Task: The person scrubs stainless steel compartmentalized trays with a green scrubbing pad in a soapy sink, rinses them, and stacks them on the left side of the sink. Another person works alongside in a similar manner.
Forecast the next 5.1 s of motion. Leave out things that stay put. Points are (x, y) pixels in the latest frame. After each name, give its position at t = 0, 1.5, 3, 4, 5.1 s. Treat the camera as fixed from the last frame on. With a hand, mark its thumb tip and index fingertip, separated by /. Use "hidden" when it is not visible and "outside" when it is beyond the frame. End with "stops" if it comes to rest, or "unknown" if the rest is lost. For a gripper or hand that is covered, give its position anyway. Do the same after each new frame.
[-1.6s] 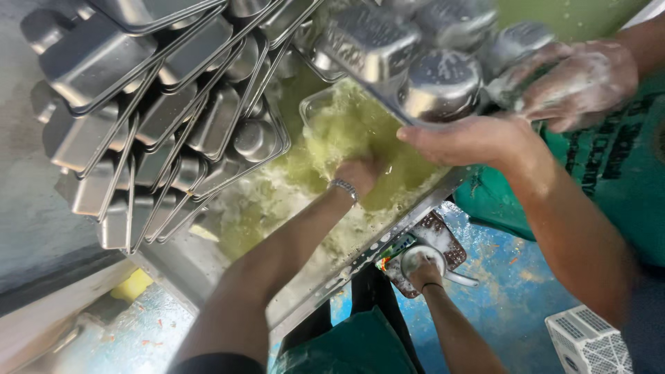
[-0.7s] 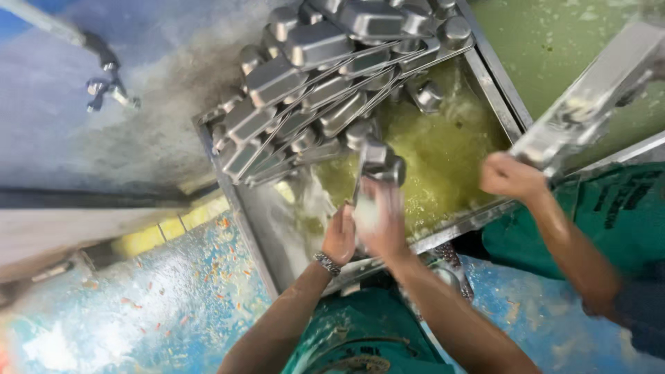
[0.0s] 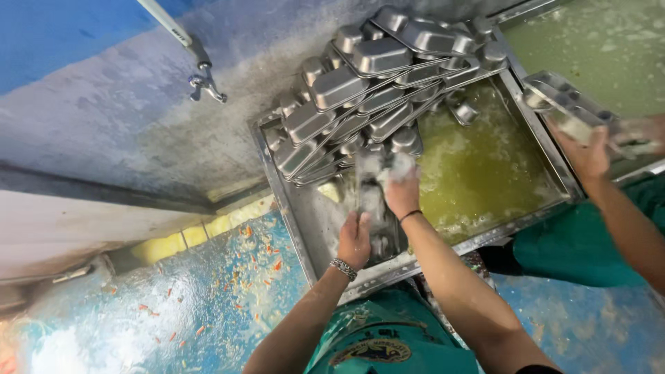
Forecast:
stainless steel compartment tray: (378, 206) (335, 171) (346, 197) (366, 220) (350, 220)
green scrubbing pad: (393, 171) (375, 200) (376, 204) (355, 191) (377, 182)
left hand: (365, 216)/(364, 211) (317, 191)/(313, 184) (344, 221)/(313, 196) (348, 236)/(332, 198) (325, 222)/(318, 192)
right hand: (374, 182)/(375, 176) (365, 226)/(367, 209) (365, 199)/(354, 192) (351, 199)/(350, 188) (366, 186)/(364, 175)

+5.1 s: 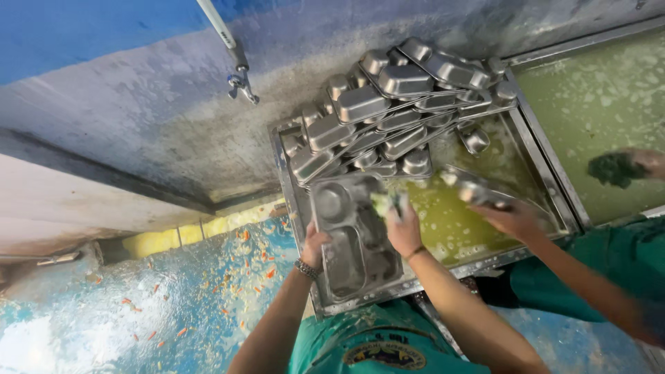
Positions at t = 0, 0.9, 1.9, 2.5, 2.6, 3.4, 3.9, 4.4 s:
stainless steel compartment tray: (355, 237) (346, 224) (355, 240) (357, 245) (356, 239) (356, 240) (343, 229) (357, 241)
green scrubbing pad: (388, 203) (381, 248) (376, 223) (378, 229) (376, 223) (379, 223) (360, 263) (354, 210)
left hand: (331, 236)/(328, 207) (326, 234)/(317, 201) (326, 241)/(322, 209) (330, 244)/(325, 210) (331, 242)/(326, 208) (333, 247)/(328, 212) (323, 224)/(313, 207) (343, 240)/(329, 206)
right hand: (377, 205)/(375, 195) (373, 237)/(368, 234) (381, 236)/(381, 220) (377, 238)/(379, 224) (381, 235)/(380, 218) (381, 228)/(383, 219) (362, 261)/(360, 253) (355, 233)/(353, 220)

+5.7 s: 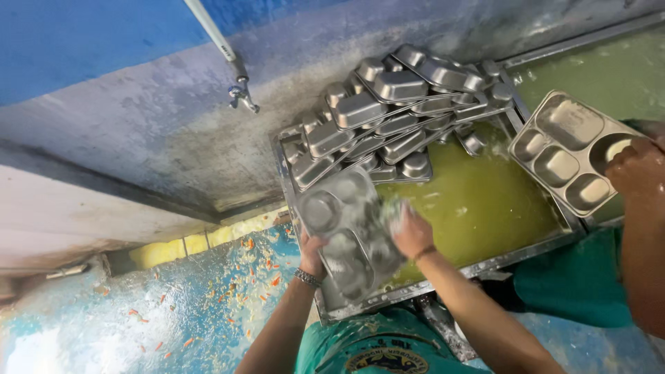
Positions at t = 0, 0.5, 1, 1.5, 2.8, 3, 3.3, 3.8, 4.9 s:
stainless steel compartment tray: (349, 234) (384, 242) (382, 270) (386, 235) (421, 230) (416, 241) (403, 254) (435, 237) (607, 51)
green scrubbing pad: (391, 215) (341, 213) (388, 209) (427, 335) outside outside outside outside outside
left hand: (323, 240)/(321, 214) (337, 221)/(356, 214) (341, 235)/(358, 237) (364, 222)/(350, 218) (409, 240)/(382, 228) (398, 228)/(388, 236) (377, 246)/(378, 253) (409, 250)/(410, 247) (594, 81)/(616, 4)
right hand: (384, 217)/(398, 203) (338, 227)/(345, 210) (389, 215)/(395, 200) (431, 336)/(420, 322) (594, 152)/(553, 147) (513, 329)/(497, 305) outside outside outside/(461, 371)

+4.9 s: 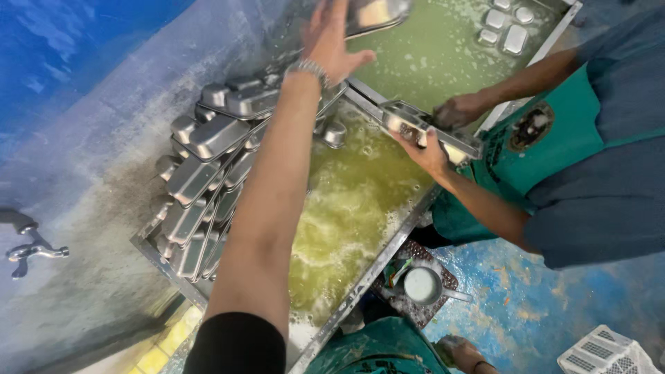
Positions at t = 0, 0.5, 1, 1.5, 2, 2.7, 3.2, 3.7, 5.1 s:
stainless steel compartment tray: (369, 15) (391, 20) stops
green scrubbing pad: (445, 353) (456, 315) (425, 305) (452, 344) (464, 346) (443, 314) (429, 296) (416, 287) (268, 284)
stainless steel compartment tray: hidden hidden (257, 265) (257, 265) (269, 265) (278, 261) (287, 276) (287, 261) (263, 266)
left hand: (365, 52)/outside (269, 248)/(257, 238) (229, 258)/(203, 265) (247, 265)/(213, 277) (256, 272)/(254, 284) (291, 284)/(278, 284) (281, 289)/(282, 290) (255, 282)/(259, 271) (246, 283)/(251, 272)
right hand: (437, 345)/(431, 330) (463, 296)/(449, 293) (431, 288)/(415, 283) (454, 334)/(445, 322) (468, 326)/(457, 322) (444, 298)/(436, 292) (418, 289)/(420, 283) (408, 286)/(412, 276) (279, 275)/(274, 271)

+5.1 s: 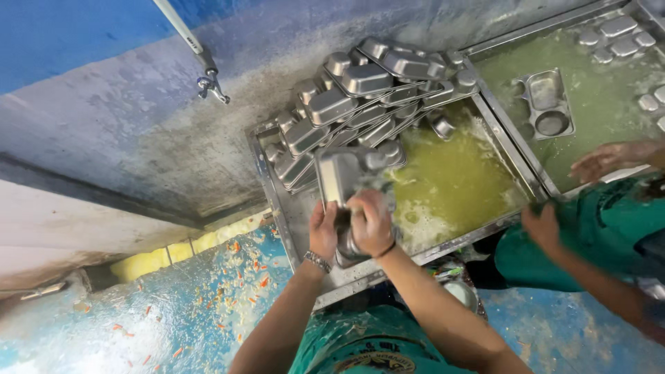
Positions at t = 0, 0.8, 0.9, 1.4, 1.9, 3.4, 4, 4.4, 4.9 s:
green scrubbing pad: (353, 213) (351, 198) (359, 197) (341, 231) (381, 188) (361, 245) (344, 230) (355, 218) (353, 199)
stainless steel compartment tray: (351, 199) (364, 240) (366, 236) (345, 196) (348, 203) (316, 170) (364, 215) (357, 212) (357, 221)
left hand: (328, 207)/(333, 202) (351, 222)/(354, 214) (353, 227)/(354, 221) (324, 206)/(327, 198) (335, 218)/(340, 217) (285, 187)/(298, 181) (325, 215)/(351, 212) (339, 210)/(347, 206) (342, 221)/(341, 211)
right hand: (365, 211)/(363, 205) (359, 174)/(358, 169) (372, 163)/(370, 160) (339, 240)/(348, 220) (378, 171)/(384, 164) (362, 222)/(352, 229) (350, 250)/(350, 226) (356, 225)/(353, 213) (356, 203)/(352, 200)

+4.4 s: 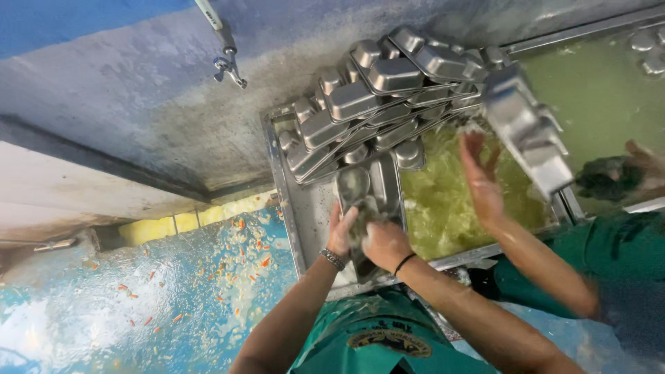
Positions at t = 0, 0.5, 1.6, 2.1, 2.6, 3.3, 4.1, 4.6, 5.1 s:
green scrubbing pad: (366, 220) (366, 201) (385, 200) (403, 159) (384, 208) (359, 233) (368, 186) (354, 216) (375, 245)
stainless steel compartment tray: (369, 213) (368, 223) (365, 233) (363, 227) (347, 193) (336, 186) (373, 230) (362, 212) (345, 229)
left hand: (350, 209)/(359, 204) (352, 221)/(352, 209) (336, 226)/(341, 215) (335, 228)/(341, 217) (329, 211)/(336, 192) (329, 206)/(324, 184) (360, 227)/(346, 205) (341, 206)/(346, 196) (317, 228)/(324, 212)
right hand: (366, 228)/(364, 215) (369, 205)/(365, 201) (382, 206)/(386, 195) (391, 175)/(404, 161) (386, 217)/(384, 208) (367, 246)/(361, 228) (374, 197)/(375, 193) (356, 231)/(357, 223) (375, 250)/(377, 249)

